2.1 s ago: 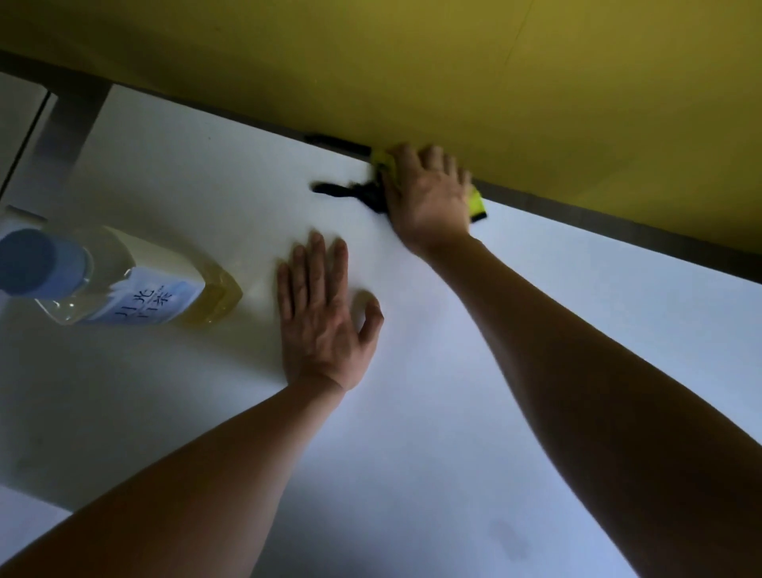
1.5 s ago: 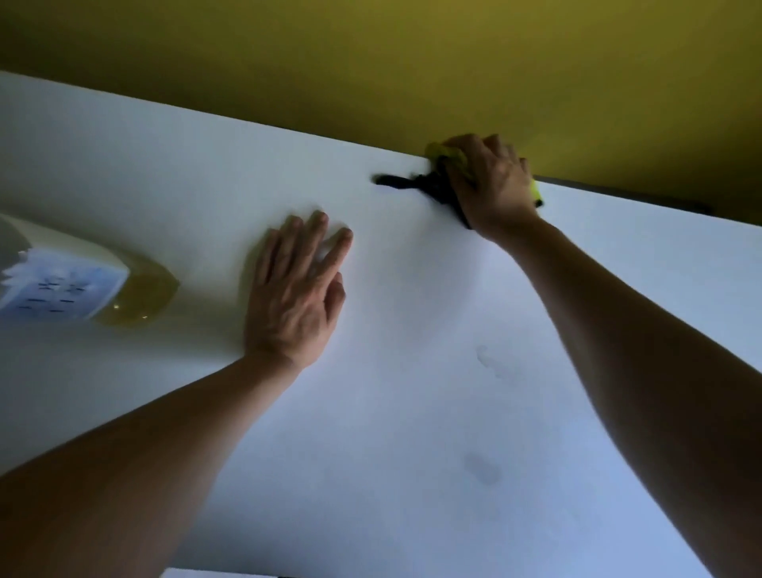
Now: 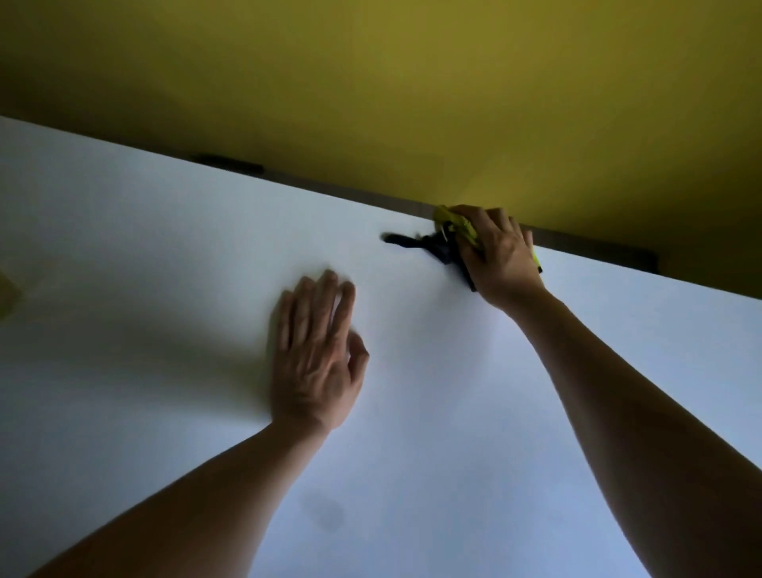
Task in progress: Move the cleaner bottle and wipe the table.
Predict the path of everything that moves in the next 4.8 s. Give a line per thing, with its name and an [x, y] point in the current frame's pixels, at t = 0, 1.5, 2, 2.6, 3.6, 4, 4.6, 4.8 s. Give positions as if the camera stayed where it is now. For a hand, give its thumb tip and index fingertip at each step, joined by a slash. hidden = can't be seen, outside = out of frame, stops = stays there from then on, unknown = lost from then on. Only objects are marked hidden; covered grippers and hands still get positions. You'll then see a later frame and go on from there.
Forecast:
yellow-green cloth with black trim: [460, 241] [541, 258] [428, 229] [575, 266] [626, 279] [504, 254] [548, 262] [529, 258]
left hand: [349, 334]/[342, 283] [352, 327]/[352, 281] [349, 329]/[351, 282] [512, 360]/[514, 313] [522, 353]/[525, 306] stops
right hand: [459, 235]/[456, 211] [543, 260]/[540, 235] [429, 233]/[429, 208] [582, 266]/[577, 239] [638, 274]/[624, 251] [509, 252]/[507, 220] [554, 258]/[553, 233] [537, 257]/[533, 228]

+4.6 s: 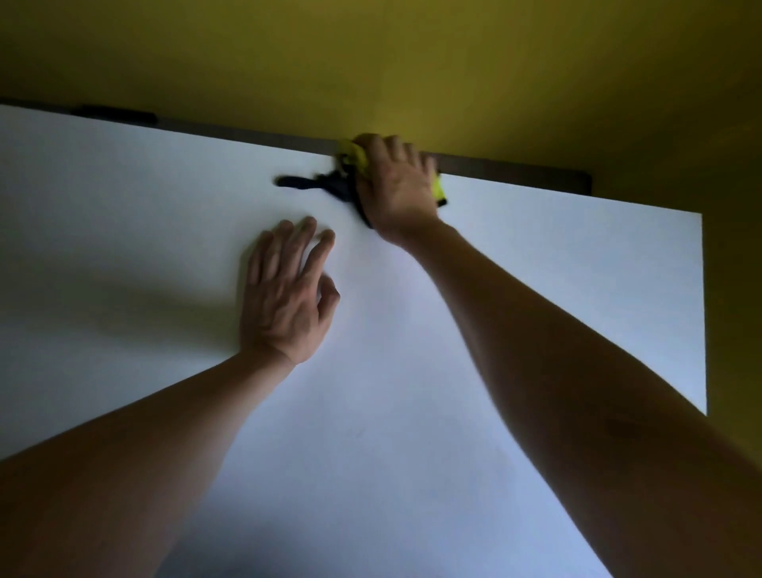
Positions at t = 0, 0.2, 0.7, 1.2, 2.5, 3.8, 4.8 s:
yellow-green cloth with black trim: [360, 179] [335, 176] [466, 192] [531, 199] [522, 201] outside [699, 457]
left hand: [319, 275]/[321, 228] [320, 277]/[321, 228] [324, 269]/[322, 230] [521, 307]/[522, 268] [531, 298]/[539, 261] [539, 331]/[538, 289] [695, 419]/[676, 426]
right hand: [359, 173]/[365, 145] [337, 172]/[338, 141] [470, 191]/[474, 166] [538, 196]/[536, 174] [530, 197]/[530, 172] outside [685, 454]/[714, 401]

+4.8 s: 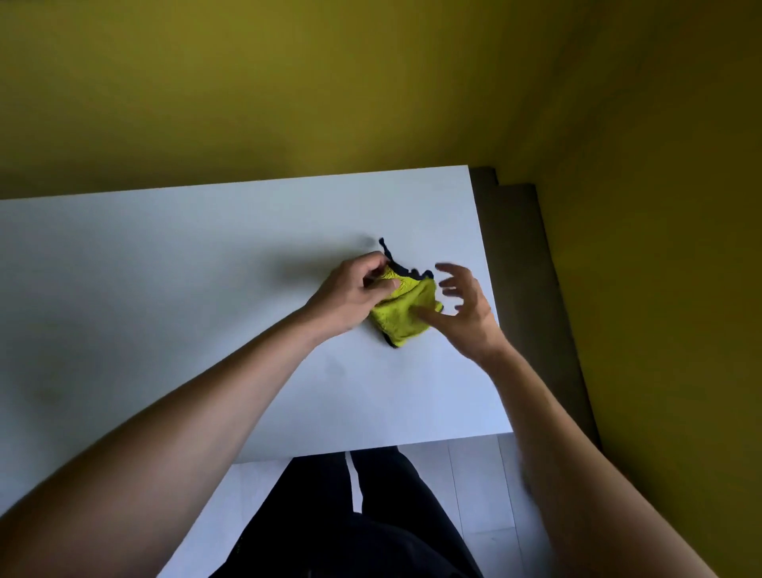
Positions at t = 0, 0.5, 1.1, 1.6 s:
yellow-green cloth with black trim: [404, 305] [345, 256] [319, 316] [332, 311]
left hand: [393, 281]/[380, 288] [325, 222]/[335, 218] [285, 284]/[283, 283] [295, 340]/[297, 339]
right hand: [417, 314]/[432, 275] [356, 280]/[375, 199] [356, 306]/[364, 301] [360, 343]/[359, 332]

